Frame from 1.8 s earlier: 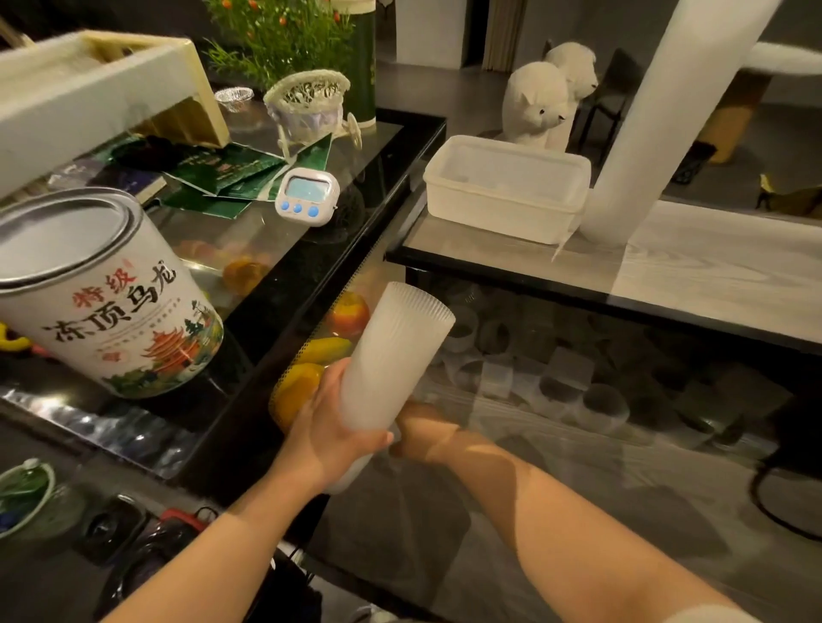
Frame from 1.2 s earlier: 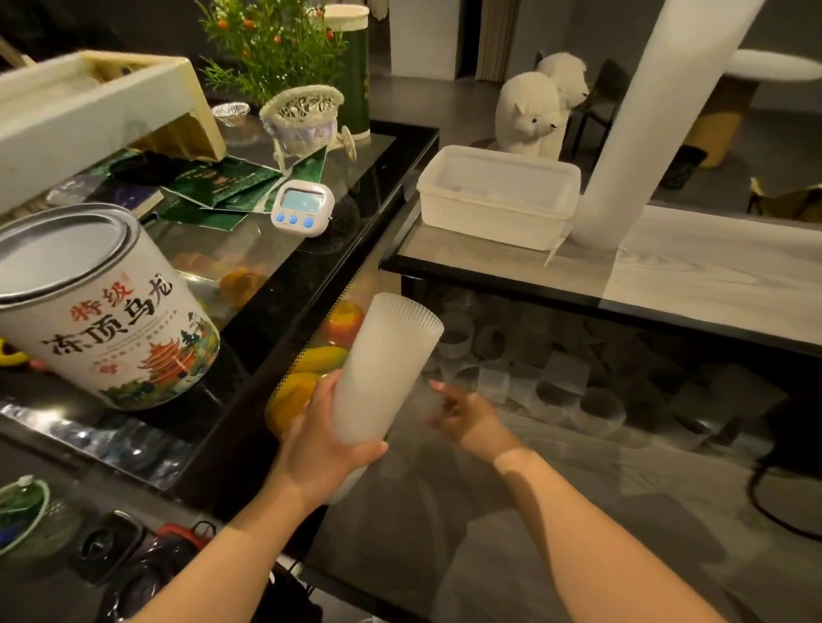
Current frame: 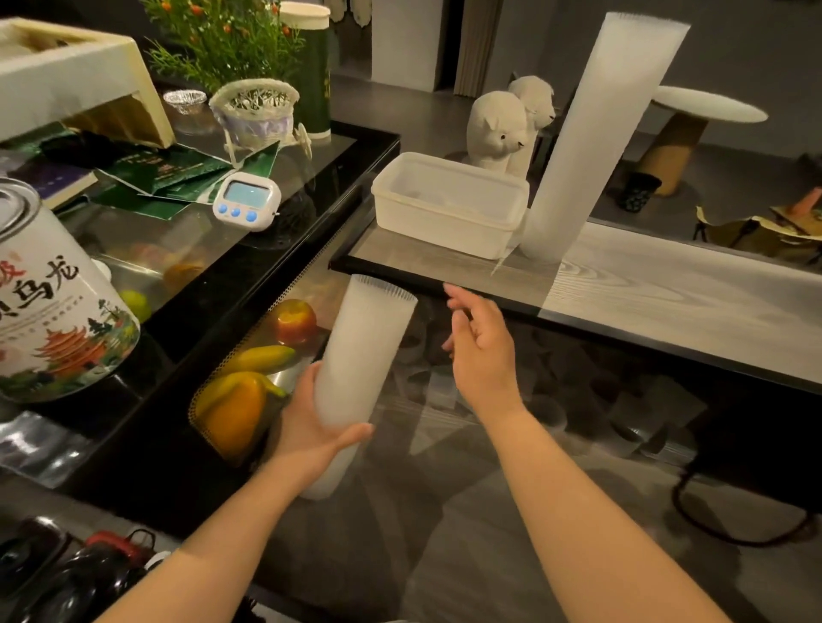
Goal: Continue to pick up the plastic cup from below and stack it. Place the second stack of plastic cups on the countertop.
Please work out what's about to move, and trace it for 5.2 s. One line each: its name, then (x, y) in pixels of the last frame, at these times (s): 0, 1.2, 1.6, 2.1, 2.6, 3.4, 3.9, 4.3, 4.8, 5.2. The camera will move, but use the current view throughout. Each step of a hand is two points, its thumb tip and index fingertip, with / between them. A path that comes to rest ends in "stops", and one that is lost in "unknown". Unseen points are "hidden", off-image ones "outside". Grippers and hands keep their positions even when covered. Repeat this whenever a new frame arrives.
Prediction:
tall stack of plastic cups: (355, 379) (335, 387) (384, 400) (422, 390) (524, 314) (721, 136) (654, 174) (657, 167) stops
clear ribbed plastic cup: hidden (402, 396) (488, 305) (466, 338) hidden hidden hidden hidden hidden hidden
left hand: (374, 425)/(327, 359) (354, 434)/(306, 370) (382, 460)/(350, 384) (411, 461)/(389, 375) (518, 408)/(486, 304) (637, 263)/(585, 173) (577, 274)/(543, 206) (468, 319)/(466, 302) (376, 382)/(358, 334) (356, 353)/(362, 337)
right hand: (460, 310)/(445, 283) (416, 383)/(413, 382) (495, 306)/(490, 293) (480, 324)/(472, 313) (502, 372)/(558, 291) (682, 163)/(752, 110) (622, 203)/(676, 160) (643, 226)/(704, 193) (550, 400)/(550, 377) (497, 444)/(490, 427)

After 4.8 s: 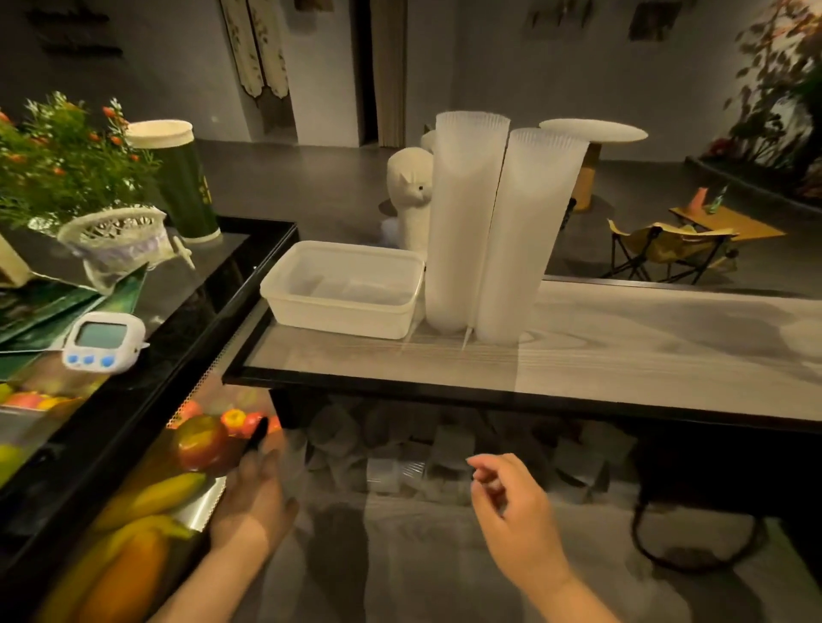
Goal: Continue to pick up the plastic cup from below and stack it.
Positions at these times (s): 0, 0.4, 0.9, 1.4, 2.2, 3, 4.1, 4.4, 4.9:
short stack of plastic cups: hidden hidden (272, 485) (262, 532) (289, 522) (328, 513) (354, 556) (391, 559) (403, 547)
clear ribbed plastic cup: hidden hidden hidden (275, 486) (306, 467) hidden hidden hidden hidden
clear ribbed plastic cup: (334, 430) (334, 430) (334, 430) (334, 430) (334, 430) (334, 430) (360, 519) (393, 546) hidden
left hand: (300, 492)/(274, 440) (276, 461)/(285, 438) (286, 517)/(267, 492) (288, 558)/(257, 495) (310, 555)/(260, 477) (347, 545)/(317, 478) (385, 574)/(309, 492) (426, 592)/(367, 499) (426, 582)/(392, 519)
right hand: (473, 486)/(463, 467) (435, 540)/(424, 523) (368, 515)/(363, 504) (302, 505)/(295, 494) (333, 468)/(322, 454) (354, 504)/(331, 493) (379, 504)/(367, 492) (421, 540)/(395, 524) (471, 506)/(454, 491)

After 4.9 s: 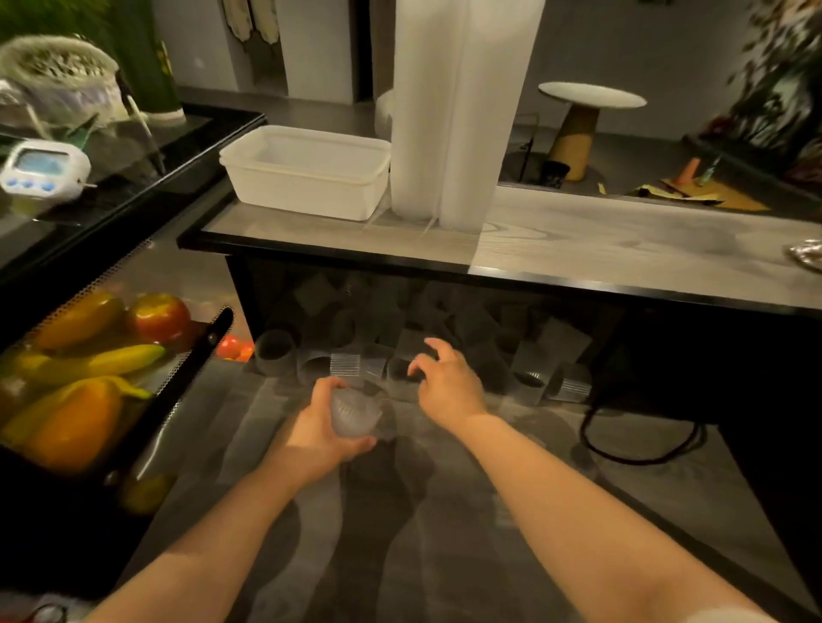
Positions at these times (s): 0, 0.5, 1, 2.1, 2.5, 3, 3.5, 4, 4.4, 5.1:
short stack of plastic cups: (355, 410) (351, 398) (393, 411) (397, 438) (421, 438) (458, 426) (477, 414) (465, 409) (463, 404) (459, 399)
clear ribbed plastic cup: (414, 347) (407, 346) (416, 395) hidden hidden hidden hidden hidden hidden hidden
clear ribbed plastic cup: hidden hidden hidden (467, 524) (488, 417) (480, 412) (473, 412) hidden hidden hidden
clear ribbed plastic cup: hidden hidden hidden (534, 364) (534, 364) (534, 364) (534, 364) (534, 364) (532, 358) (470, 377)
left hand: (374, 440)/(346, 386) (368, 428)/(342, 364) (407, 450)/(392, 359) (409, 473)/(403, 401) (428, 477)/(429, 391) (469, 470)/(469, 370) (488, 456)/(489, 367) (478, 450)/(470, 364) (475, 446)/(466, 356) (473, 442)/(449, 339)
right hand: (425, 385)/(410, 373) (411, 356)/(413, 327) (438, 388)/(427, 393) (488, 570)/(478, 495) (505, 403)/(493, 400) (490, 403)/(475, 412) (481, 395)/(475, 392) (573, 350)/(578, 364) (560, 332)/(567, 345) (499, 371)/(492, 351)

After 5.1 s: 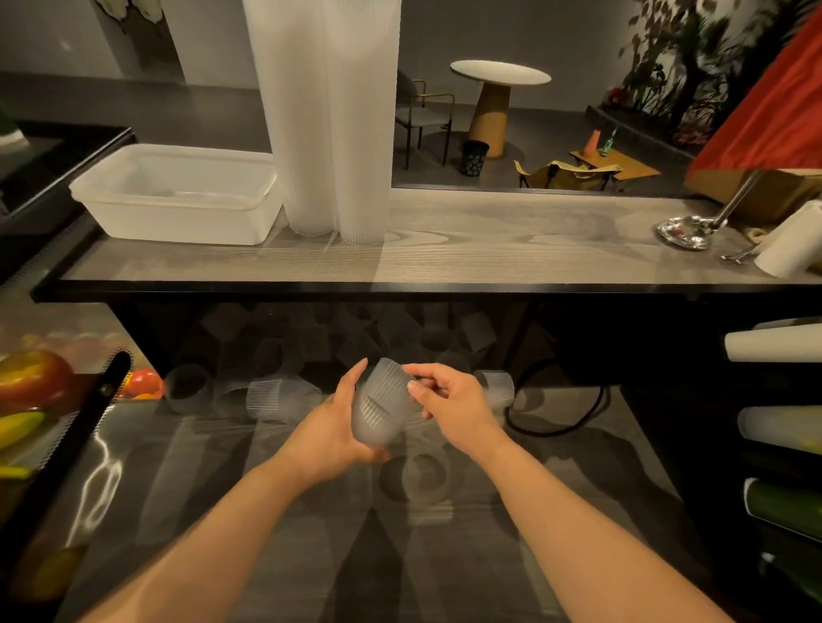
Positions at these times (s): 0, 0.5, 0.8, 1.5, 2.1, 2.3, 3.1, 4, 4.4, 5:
short stack of plastic cups: (376, 416) (370, 425) (371, 433) (382, 434) (378, 424) (373, 425) (367, 431) (325, 425) (297, 426) (280, 420)
clear ribbed plastic cup: (424, 477) (424, 477) (427, 478) (411, 407) hidden hidden hidden hidden hidden hidden
clear ribbed plastic cup: (493, 388) (493, 388) (493, 388) (493, 388) (493, 388) (495, 391) (480, 389) (341, 392) (280, 414) hidden
left hand: (393, 457)/(361, 357) (382, 462)/(367, 381) (381, 471)/(371, 384) (387, 476)/(382, 384) (391, 466)/(371, 374) (383, 468)/(367, 377) (379, 472)/(367, 391) (338, 471)/(319, 361) (309, 474)/(296, 362) (286, 471)/(278, 369)
right hand: (411, 384)/(402, 365) (432, 421)/(435, 396) (449, 464)/(446, 455) (407, 401)/(423, 399) (432, 394)/(423, 371) (495, 394)/(514, 369) (484, 398)/(490, 377) (373, 387)/(359, 389) (330, 412)/(326, 413) (379, 427)/(366, 421)

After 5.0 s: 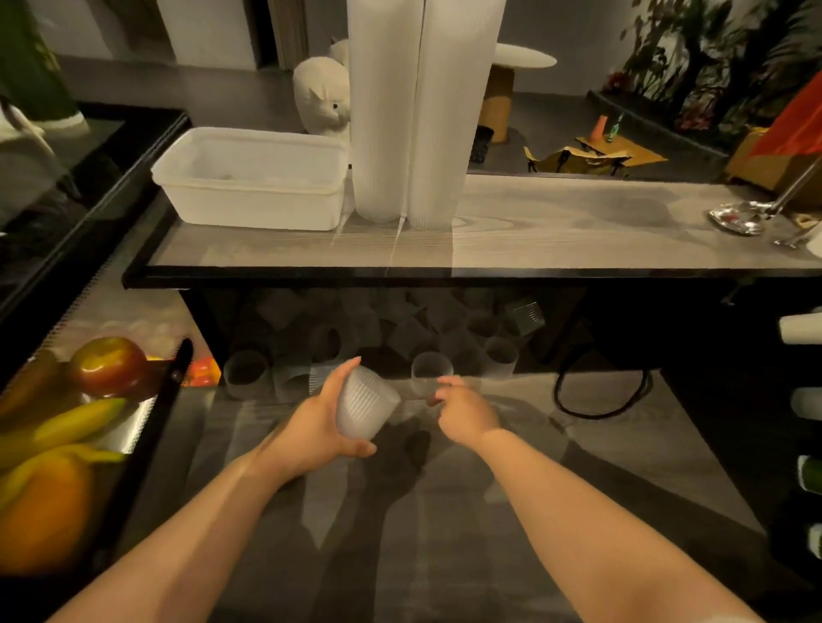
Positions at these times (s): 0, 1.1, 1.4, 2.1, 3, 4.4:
short stack of plastic cups: (365, 403) (436, 409) (440, 402) (442, 398) (461, 397) (451, 389)
clear ribbed plastic cup: hidden hidden (533, 360) (510, 353) (499, 348) hidden
left hand: (375, 452)/(359, 354) (454, 452)/(414, 357) (458, 442)/(417, 350) (467, 434)/(419, 354) (474, 433)/(442, 348) (465, 424)/(419, 351)
right hand: (446, 410)/(430, 405) (473, 359)/(467, 343) (463, 369)/(446, 358) (512, 391)/(497, 379) (496, 357)/(485, 357) (488, 348)/(479, 347)

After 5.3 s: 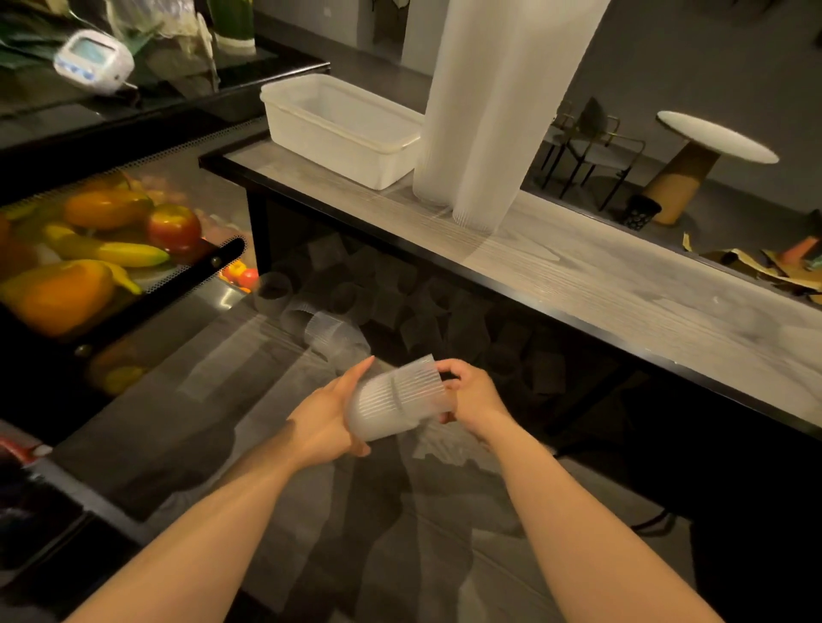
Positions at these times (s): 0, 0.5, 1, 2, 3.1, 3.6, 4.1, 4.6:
short stack of plastic cups: (379, 407) (338, 395) (269, 363) (271, 334) (258, 329) (232, 333) (252, 329) (283, 342)
clear ribbed plastic cup: (420, 388) (358, 390) hidden hidden hidden hidden hidden hidden
clear ribbed plastic cup: (344, 344) (344, 344) (342, 349) (333, 307) (284, 328) hidden hidden hidden
left hand: (370, 453)/(368, 352) (327, 440)/(336, 339) (251, 404)/(270, 319) (248, 370)/(281, 298) (247, 366)/(265, 287) (222, 372)/(230, 297) (239, 371)/(247, 287) (260, 384)/(284, 299)
right hand: (441, 386)/(424, 368) (374, 387)/(368, 366) (353, 372)/(357, 361) (347, 310)/(343, 291) (301, 316)/(300, 313) (312, 353)/(302, 352) (329, 327)/(331, 309) (336, 328)/(335, 305)

